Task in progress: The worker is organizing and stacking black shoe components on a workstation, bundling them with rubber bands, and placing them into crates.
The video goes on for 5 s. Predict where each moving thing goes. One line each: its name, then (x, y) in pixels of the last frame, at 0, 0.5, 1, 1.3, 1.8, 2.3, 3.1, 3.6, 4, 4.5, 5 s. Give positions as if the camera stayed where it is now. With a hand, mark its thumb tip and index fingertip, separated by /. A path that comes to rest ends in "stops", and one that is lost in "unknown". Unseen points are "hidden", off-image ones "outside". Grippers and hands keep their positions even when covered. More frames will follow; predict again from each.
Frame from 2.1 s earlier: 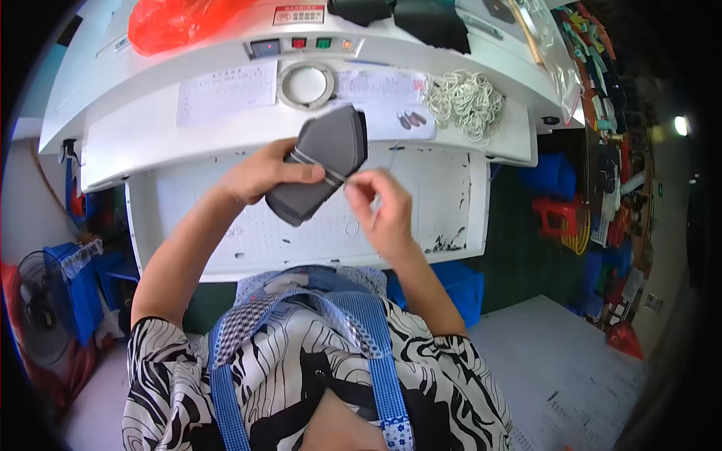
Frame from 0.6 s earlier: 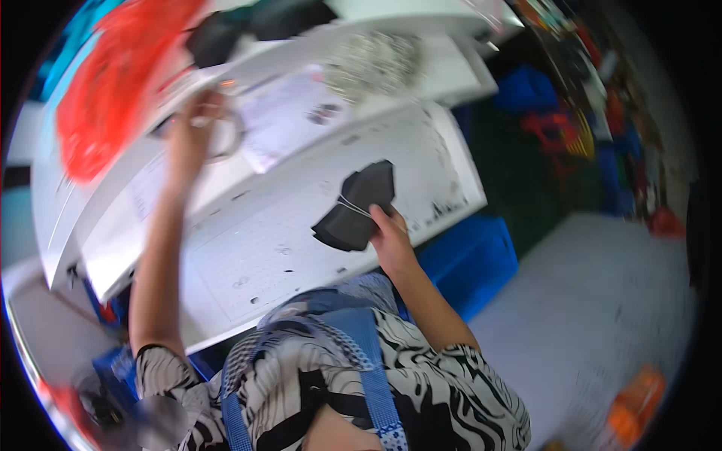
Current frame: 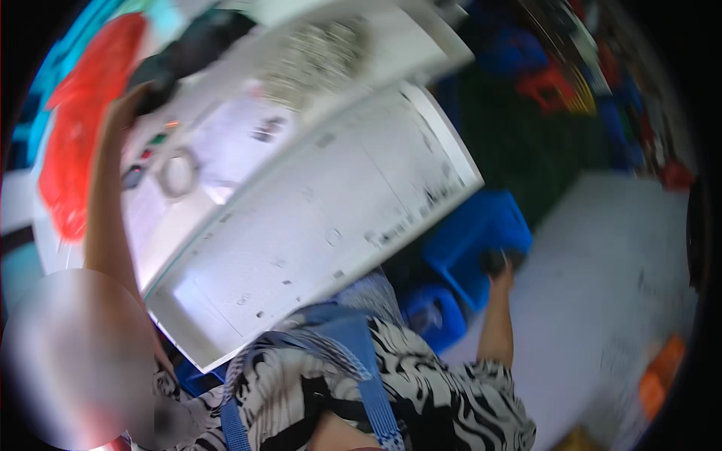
banded bundle of dark gray shoe pieces: (496, 262) hidden hidden hidden hidden hidden hidden hidden hidden hidden (440, 253)
large stack of black shoe pieces: (155, 79) (119, 81) (112, 95) (145, 127) (140, 265) (121, 254) (127, 256) (126, 260) (126, 253) (181, 320) (212, 306)
small stack of black shoe pieces: (212, 37) (212, 37) (175, 56) (179, 167) (166, 261) hidden hidden hidden hidden hidden hidden
white rubber band: hidden hidden hidden hidden hidden hidden hidden hidden hidden (301, 252) (271, 267)
clear pen with blue tip: hidden hidden (207, 3) (179, 49) (147, 139) (138, 224) (130, 232) (134, 241) (227, 236) (313, 232) (290, 257)
left hand: (126, 99)/(126, 103) (120, 102)/(107, 81) (97, 120)/(86, 108) (130, 181)/(109, 146) (152, 284)/(124, 258) (131, 274)/(104, 254) (140, 271)/(104, 255) (133, 266)/(114, 242) (132, 260)/(114, 247) (176, 319)/(181, 306) (191, 305)/(216, 299)
right hand: (503, 252)/(490, 249) (336, 41)/(333, 24) (174, 55)/(195, 9) (174, 130)/(169, 128) (192, 213)/(188, 214) (115, 230)/(113, 203) (146, 255)/(112, 238) (142, 260)/(117, 242) (250, 100)/(259, 91) (300, 243)/(301, 237) (238, 298)/(236, 290)

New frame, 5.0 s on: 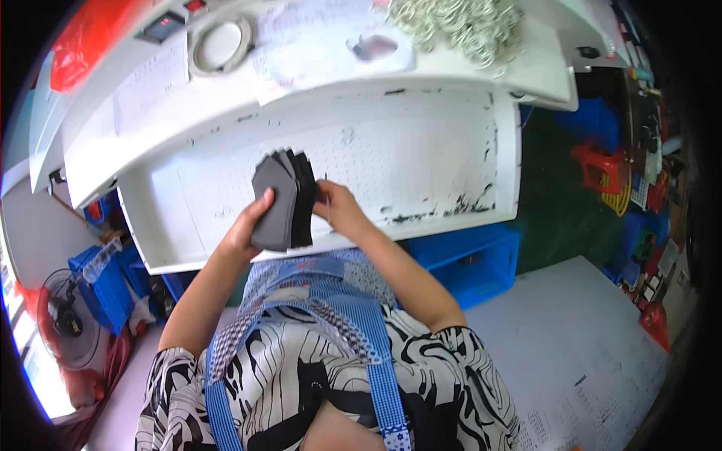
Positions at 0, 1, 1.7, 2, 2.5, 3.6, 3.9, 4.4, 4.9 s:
large stack of black shoe pieces: (283, 201) (305, 176) (284, 225) (277, 219) (275, 191) (230, 202) (286, 195) (283, 194) (284, 181)
white rubber band: (358, 194) (273, 194) hidden hidden hidden hidden hidden hidden hidden
clear pen with blue tip: (385, 196) (312, 243) (326, 220) (359, 221) hidden hidden hidden hidden hidden
left hand: (265, 188)/(287, 196) (300, 184)/(287, 154) (275, 224)/(289, 199) (262, 214)/(283, 200) (252, 184)/(257, 172) (222, 188)/(232, 167) (260, 205)/(254, 193) stops
right hand: (309, 207)/(309, 197) (291, 249)/(285, 232) (358, 175)/(354, 190) (365, 195)/(359, 199) (300, 199)/(309, 191) (299, 192)/(312, 176) (302, 187)/(316, 170) (303, 174)/(305, 163) (326, 169)/(297, 156)

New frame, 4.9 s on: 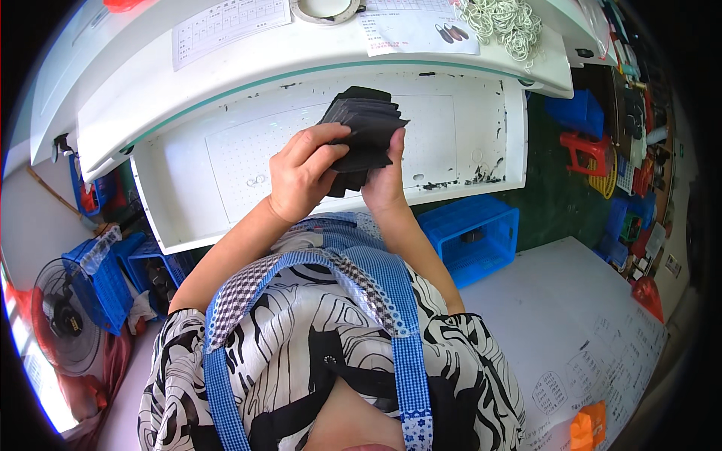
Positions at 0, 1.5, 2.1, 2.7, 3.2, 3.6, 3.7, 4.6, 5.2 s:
large stack of black shoe pieces: (361, 138) (308, 138) (305, 140) (340, 145) (305, 135) (268, 126) (271, 128) (270, 136) (342, 187)
left hand: (334, 159)/(340, 148) (302, 126)/(292, 111) (295, 124)/(296, 116) (306, 125)/(324, 119) (298, 127)/(299, 122) (255, 122)/(259, 117) (256, 122)/(263, 116) (256, 122)/(269, 118) (342, 186)/(337, 169)
right hand: (403, 129)/(364, 119) (408, 153)/(379, 134) (407, 157)/(388, 132) (394, 153)/(379, 130) (373, 138)/(363, 130) (371, 134)/(363, 128) (372, 134)/(364, 127) (376, 132)/(371, 125) (365, 171)/(355, 158)

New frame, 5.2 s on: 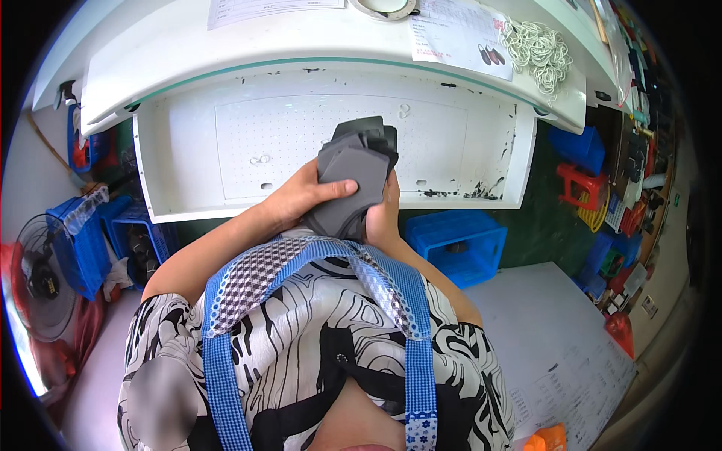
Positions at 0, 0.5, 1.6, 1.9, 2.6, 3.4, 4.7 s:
large stack of black shoe pieces: (353, 180) (364, 199) (365, 261) (368, 261) (374, 201) (374, 200) (384, 199)
white rubber band: hidden hidden (392, 238) (389, 242) hidden hidden (381, 196)
left hand: (358, 179)/(349, 162) (370, 209)/(354, 181) (364, 276)/(358, 244) (360, 277)/(354, 246) (391, 192)/(376, 192) (380, 193)/(380, 197) (394, 209)/(388, 194)
right hand: (378, 168)/(368, 153) (398, 164)/(388, 159) (377, 241)/(374, 237) (373, 247)/(371, 241) (406, 199)/(388, 198) (398, 199)/(384, 201) (413, 192)/(412, 202)

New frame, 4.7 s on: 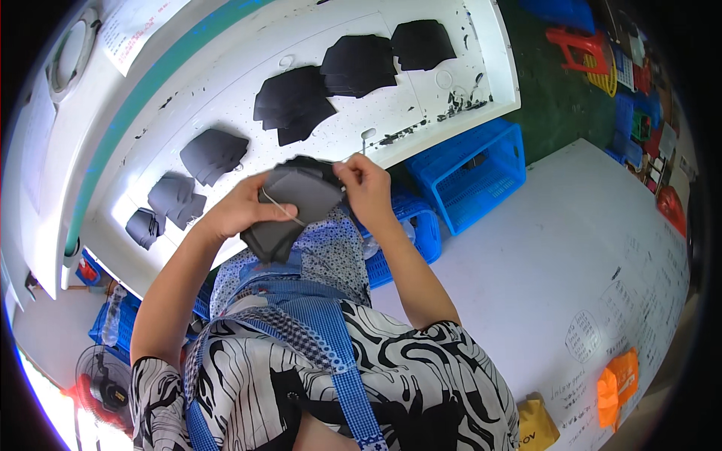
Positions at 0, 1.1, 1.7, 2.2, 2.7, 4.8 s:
banded bundle of dark gray shoe pieces: (474, 163) (474, 163) (474, 163) (474, 163) (474, 163) (459, 122)
large stack of black shoe pieces: (293, 205) (289, 202) (285, 214) (271, 215) (257, 201) (429, 128)
white rubber band: (282, 209) (284, 205) (279, 222) (262, 229) (251, 221) (439, 152)
blue plastic crate: (472, 171) (472, 171) (472, 171) (472, 171) (475, 189) (447, 147)
left hand: (297, 223)/(300, 192) (288, 212)/(285, 185) (283, 230)/(279, 198) (265, 232)/(264, 206) (257, 223)/(244, 195) (432, 156)/(434, 121)
right hand: (335, 170)/(343, 181) (361, 213)/(363, 208) (320, 214)/(319, 203) (346, 206)/(348, 193) (407, 189)/(412, 184) (436, 127)/(434, 132)

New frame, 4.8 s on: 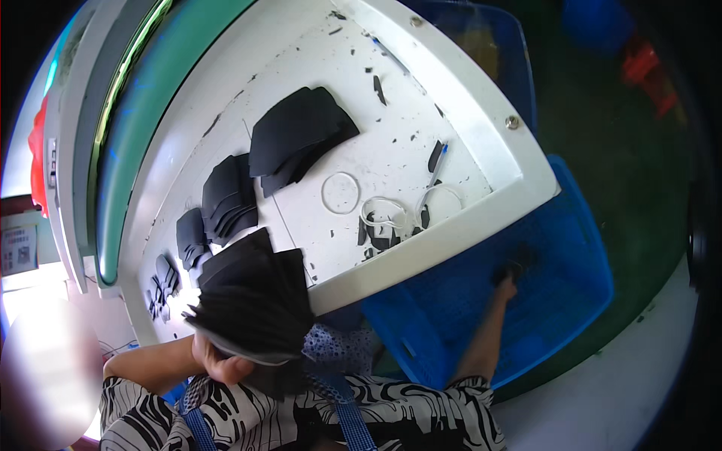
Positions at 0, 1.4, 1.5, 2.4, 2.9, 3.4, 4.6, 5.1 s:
banded bundle of dark gray shoe pieces: (513, 266) (193, 339) (195, 332) (152, 259) (42, 141) (62, 209) (160, 263) (201, 219)
large stack of black shoe pieces: (254, 310) (193, 305) (190, 301) (157, 286) (64, 231) (90, 266) (184, 262) (176, 269)
white rubber band: (250, 354) (190, 302) (187, 297) (157, 284) hidden hidden (182, 260) (176, 269)
clear pen with blue tip: (435, 169) hidden hidden hidden hidden hidden (255, 256) (308, 149)
left hand: (247, 356)/(270, 298) (180, 323)/(198, 278) (175, 316)/(195, 276) (148, 302)/(165, 265) (51, 242)/(57, 221) (70, 272)/(74, 251) (174, 279)/(195, 257) (167, 285)/(185, 263)
right hand: (505, 266)/(504, 273) (263, 359)/(304, 333) (263, 354)/(303, 327) (176, 298)/(196, 250) (22, 169)/(36, 139) (48, 238)/(52, 206) (173, 285)/(177, 283) (225, 243)/(212, 194)

